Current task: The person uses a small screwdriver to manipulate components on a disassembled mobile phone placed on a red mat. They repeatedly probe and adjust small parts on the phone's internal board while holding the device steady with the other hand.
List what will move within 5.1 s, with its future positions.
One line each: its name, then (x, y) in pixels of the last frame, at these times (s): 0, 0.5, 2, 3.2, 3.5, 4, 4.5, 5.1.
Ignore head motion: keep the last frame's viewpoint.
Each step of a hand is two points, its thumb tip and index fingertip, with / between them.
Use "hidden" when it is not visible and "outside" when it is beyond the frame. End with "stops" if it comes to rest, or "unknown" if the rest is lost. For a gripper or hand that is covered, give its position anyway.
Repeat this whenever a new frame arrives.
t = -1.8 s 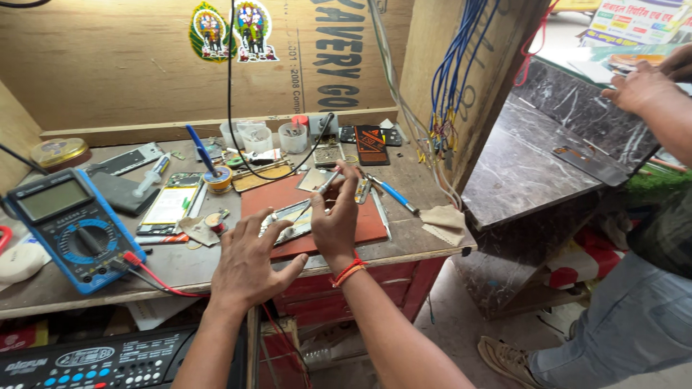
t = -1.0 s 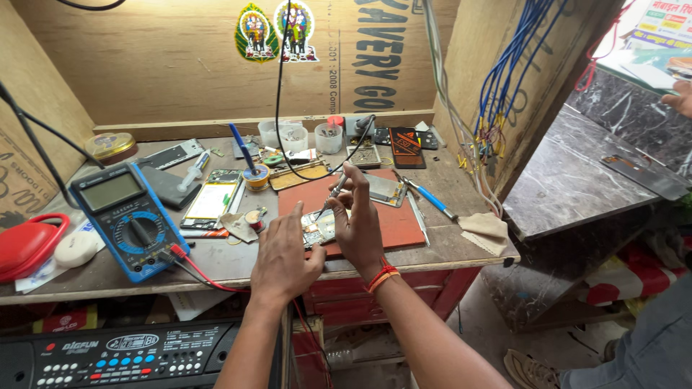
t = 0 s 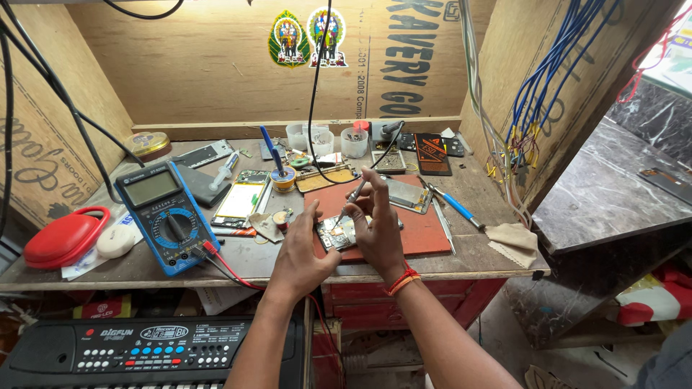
disassembled phone with exposed board: (355, 229) (353, 228) (353, 227) (369, 224) (372, 224) (347, 230) stops
left hand: (334, 250)/(312, 200) (327, 249)/(310, 197) (316, 244)/(309, 198) (321, 241)/(315, 202) (322, 239)/(314, 201) (321, 244)/(313, 203) (322, 237)/(317, 200) (327, 220)/(327, 217)
right hand: (351, 207)/(364, 170) (366, 205)/(373, 166) (361, 197)/(374, 175) (320, 202)/(313, 176) (327, 200)/(311, 171) (346, 192)/(346, 166) (355, 192)/(356, 164) (347, 191)/(361, 160)

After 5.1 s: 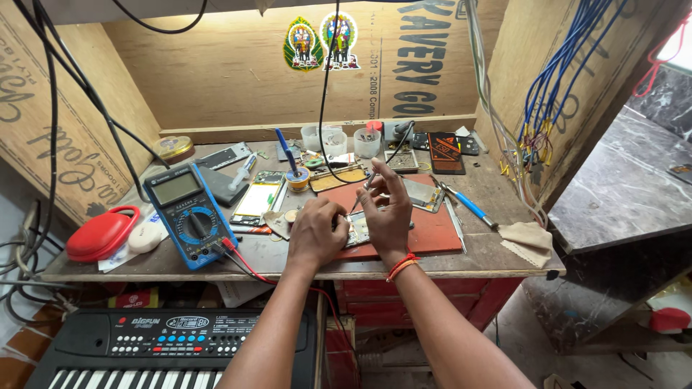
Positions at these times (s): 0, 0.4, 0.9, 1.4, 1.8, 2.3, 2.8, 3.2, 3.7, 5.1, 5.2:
small silver screwdriver: (362, 191) (365, 191) (367, 190) (365, 190) (365, 190) (364, 189) (363, 190) (363, 189) (363, 189) (386, 192) (386, 192)
left hand: (341, 219)/(341, 216) (340, 220)/(344, 215) (338, 220)/(343, 219) (339, 219)/(343, 218) (341, 220)/(343, 218) (340, 220)/(343, 218) (341, 219)/(343, 218) (341, 219)/(343, 219) (341, 219)/(344, 219) (356, 234)/(358, 228) (356, 234)/(358, 227)
right hand: (360, 190)/(373, 160) (365, 190)/(376, 160) (368, 187)/(381, 159) (364, 188)/(376, 161) (365, 188)/(377, 160) (365, 188)/(375, 160) (363, 188)/(374, 159) (364, 187)/(371, 157) (362, 190)/(373, 160) (383, 185)/(399, 164) (383, 185)/(399, 164)

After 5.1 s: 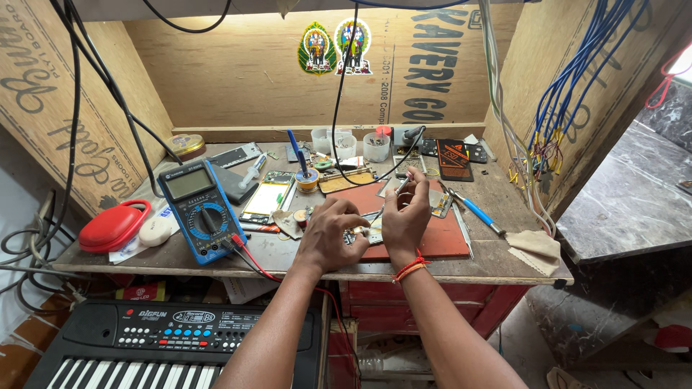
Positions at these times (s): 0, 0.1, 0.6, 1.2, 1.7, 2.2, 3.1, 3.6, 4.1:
small silver screwdriver: (394, 197) (393, 196) (397, 192) (362, 198) (359, 198) (358, 198) (342, 196) stops
disassembled phone with exposed board: (375, 227) (375, 227) (376, 226) (369, 231) (367, 230) (366, 230) (391, 226) stops
left hand: (362, 237)/(364, 230) (362, 237)/(364, 230) (361, 238)/(365, 233) (328, 209)/(332, 199) stops
right hand: (391, 189)/(407, 169) (390, 189)/(407, 169) (394, 185)/(416, 167) (371, 193)/(376, 171) (367, 193)/(373, 172) (364, 194)/(369, 173) (344, 196)/(343, 174) (342, 199)/(352, 172) (342, 201)/(345, 168)

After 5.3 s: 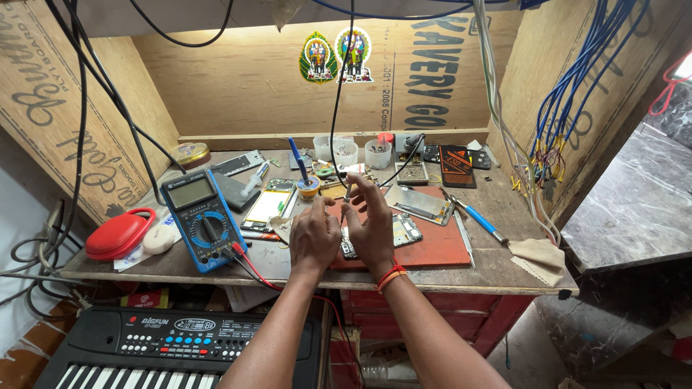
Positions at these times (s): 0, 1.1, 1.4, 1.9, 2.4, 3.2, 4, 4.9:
right hand: (346, 205)/(350, 175) (354, 200)/(367, 171) (352, 200)/(366, 172) (352, 201)/(364, 174) (353, 201)/(364, 174) (355, 199)/(368, 172) (353, 200)/(363, 175) (354, 202)/(362, 174)

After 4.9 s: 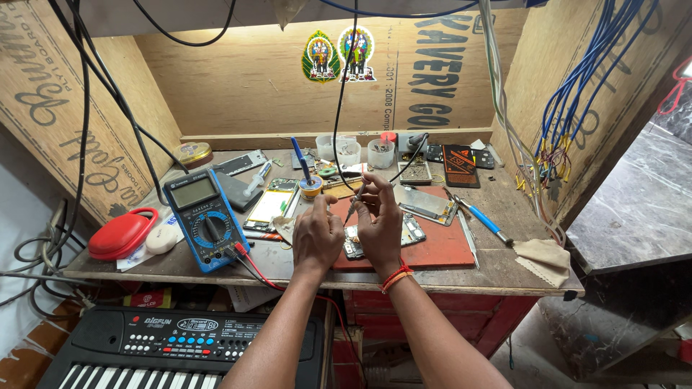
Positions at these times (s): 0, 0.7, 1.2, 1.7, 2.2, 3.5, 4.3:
small silver screwdriver: (356, 201) (357, 202) (371, 199) (401, 212) (399, 212) (409, 211) (448, 194)
left hand: (329, 217)/(332, 201) (329, 217)/(331, 201) (341, 221)/(343, 203) (365, 252)/(371, 226) (364, 255)/(369, 241) (365, 257)/(371, 242) (375, 254)/(365, 221)
right hand: (357, 202)/(365, 174) (360, 201)/(369, 176) (373, 196)/(390, 173) (406, 205)/(428, 184) (398, 206)/(420, 186) (409, 203)/(434, 187) (447, 191)/(463, 169)

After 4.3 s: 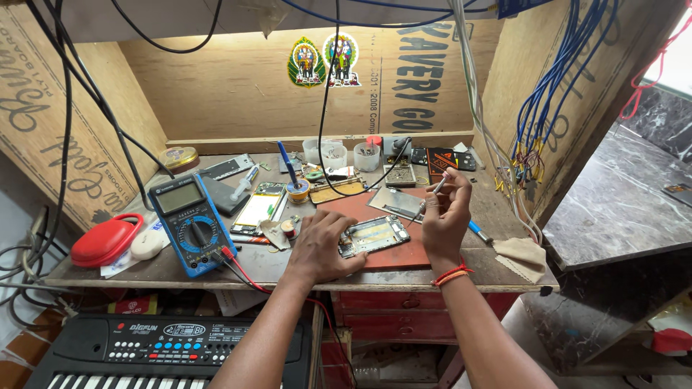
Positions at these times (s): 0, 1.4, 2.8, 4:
small silver screwdriver: (432, 196) (418, 202) stops
right hand: (431, 193)/(446, 172) (414, 200)/(424, 175) (405, 201)/(413, 173) (413, 201)/(418, 174)

